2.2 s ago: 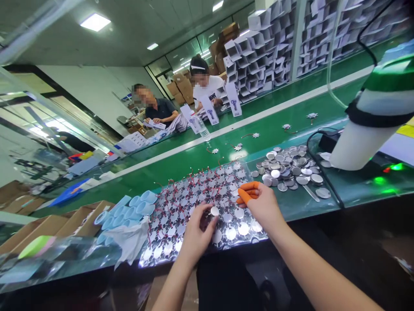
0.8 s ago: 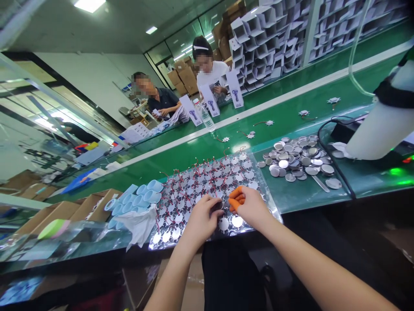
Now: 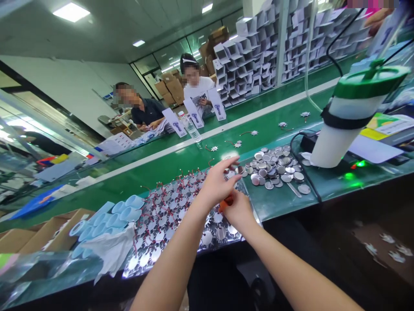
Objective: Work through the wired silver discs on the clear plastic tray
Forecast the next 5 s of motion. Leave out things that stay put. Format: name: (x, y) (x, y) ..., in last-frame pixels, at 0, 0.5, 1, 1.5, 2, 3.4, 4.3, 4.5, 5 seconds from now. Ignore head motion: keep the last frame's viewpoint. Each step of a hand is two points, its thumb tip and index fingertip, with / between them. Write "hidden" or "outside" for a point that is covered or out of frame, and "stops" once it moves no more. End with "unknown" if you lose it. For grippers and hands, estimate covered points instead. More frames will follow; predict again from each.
small metal blade: (214, 208) (221, 200) (223, 197) (224, 195) (224, 196) (209, 221) (212, 218) (213, 216) (217, 210)
round silver disc: hidden hidden hidden hidden (199, 170) (211, 203) stops
wired notched silver disc: hidden (205, 220) (196, 169) (211, 170) hidden hidden hidden hidden hidden
left hand: (238, 177)/(239, 158) (203, 230)/(201, 212) (198, 172)/(195, 169) (216, 172)/(214, 167) (204, 167)/(204, 168) (203, 228)/(205, 224) (204, 239)/(209, 230) (205, 236)/(209, 223) (205, 250)/(211, 232)
right hand: (223, 204)/(221, 202) (223, 198)/(226, 195) (226, 193)/(229, 191) (227, 192)/(230, 190) (227, 192)/(230, 190) (215, 217)/(213, 215) (216, 215)/(216, 211) (217, 214)/(218, 210) (220, 208)/(222, 204)

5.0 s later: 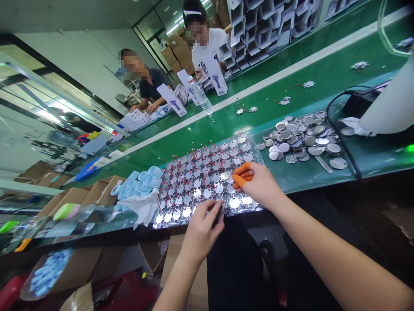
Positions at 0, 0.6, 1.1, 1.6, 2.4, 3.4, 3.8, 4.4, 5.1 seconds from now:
small metal blade: (230, 181) (228, 187) (231, 187) (223, 187) (230, 188) hidden hidden (242, 169) (246, 159)
round silver disc: hidden hidden (221, 199) (215, 190) (223, 191) (240, 156) hidden hidden hidden
wired notched silver disc: hidden hidden hidden hidden hidden hidden hidden (229, 189) (216, 111)
left hand: (219, 215)/(225, 201) (221, 206)/(224, 195) (216, 207)/(229, 199) (218, 194)/(219, 184) (226, 192)/(226, 182) (247, 162)/(246, 141) (271, 134)/(277, 120) (229, 196)/(233, 182) (224, 114)/(220, 109)
right hand: (234, 179)/(236, 175) (233, 185)/(233, 181) (235, 182)/(237, 177) (225, 186)/(229, 182) (230, 185)/(236, 182) (243, 173)/(243, 171) (243, 170)/(245, 166) (244, 162)/(249, 161) (248, 154)/(253, 156)

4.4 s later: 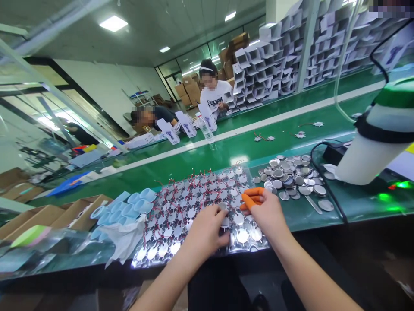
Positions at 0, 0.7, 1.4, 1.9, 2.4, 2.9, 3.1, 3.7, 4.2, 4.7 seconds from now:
small metal blade: (239, 202) (243, 193) (243, 193) (225, 212) (215, 227) (213, 229) (216, 227) (217, 227) (218, 228) (220, 220)
round silver disc: hidden hidden (220, 191) (204, 235) (203, 236) (205, 238) (204, 237) (209, 234) (205, 237) (189, 223)
wired notched silver disc: (225, 223) (218, 143) (227, 157) stops
left hand: (224, 231)/(228, 215) (225, 147)/(221, 142) (222, 196)/(222, 186) (201, 248)/(203, 228) (207, 239)/(211, 227) (210, 240)/(212, 227) (209, 238)/(212, 226) (211, 238)/(214, 223) (208, 238)/(210, 227) (185, 228)/(184, 216)
right hand: (241, 196)/(246, 194) (245, 189)/(250, 190) (244, 188)/(250, 189) (226, 210)/(231, 208) (218, 226)/(221, 222) (220, 230)/(215, 229) (220, 226)/(220, 222) (221, 226)/(223, 221) (221, 227)/(223, 223) (223, 220)/(226, 216)

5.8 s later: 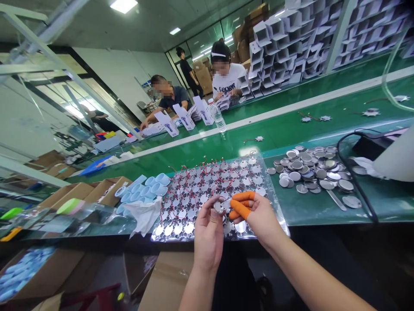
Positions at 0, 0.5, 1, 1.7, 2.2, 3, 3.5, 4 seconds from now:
small metal blade: (227, 205) (226, 204) (226, 204) (226, 204) (221, 205) (219, 210) (232, 202) (231, 202)
round silver disc: (219, 207) (218, 206) (217, 207) (216, 208) (213, 206) (210, 209) (198, 207) (200, 212)
left hand: (216, 208)/(215, 199) (215, 209)/(215, 199) (213, 208)/(214, 199) (215, 209)/(217, 199) (219, 205)/(217, 199) (215, 209)/(212, 201) (200, 207)/(196, 199) (200, 216)/(204, 210)
right hand: (230, 201)/(234, 199) (230, 201)/(234, 199) (230, 203)/(234, 200) (229, 205)/(233, 202) (226, 207)/(230, 204) (222, 212)/(228, 207) (234, 199)/(239, 196) (234, 200)/(239, 197)

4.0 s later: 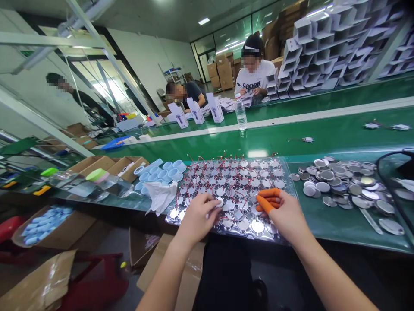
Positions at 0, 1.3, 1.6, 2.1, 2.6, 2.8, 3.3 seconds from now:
small metal blade: (253, 200) (257, 199) (258, 199) (262, 197) (269, 192) (267, 192) (263, 197)
wired notched silver disc: hidden (240, 215) (242, 215) (247, 220) (255, 158) (268, 143) (295, 145)
left hand: (219, 207)/(222, 202) (237, 215)/(238, 216) (242, 230)/(241, 214) (244, 223)/(244, 202) (249, 167)/(246, 154) (264, 148)/(261, 137) (211, 195)/(214, 186)
right hand: (257, 198)/(261, 196) (260, 198)/(264, 196) (261, 197)/(265, 196) (265, 196)/(268, 194) (273, 190)/(275, 191) (271, 190)/(273, 190) (266, 193)/(270, 192)

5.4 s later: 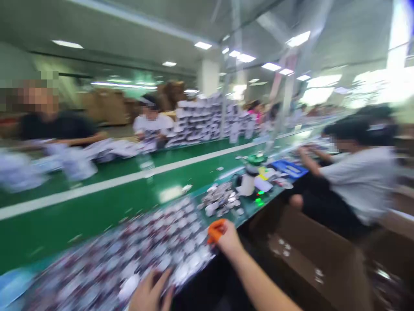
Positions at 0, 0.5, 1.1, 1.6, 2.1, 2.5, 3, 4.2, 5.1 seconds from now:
small metal blade: hidden hidden hidden (195, 260) (193, 259) (197, 257) (217, 249) (216, 270) (186, 258)

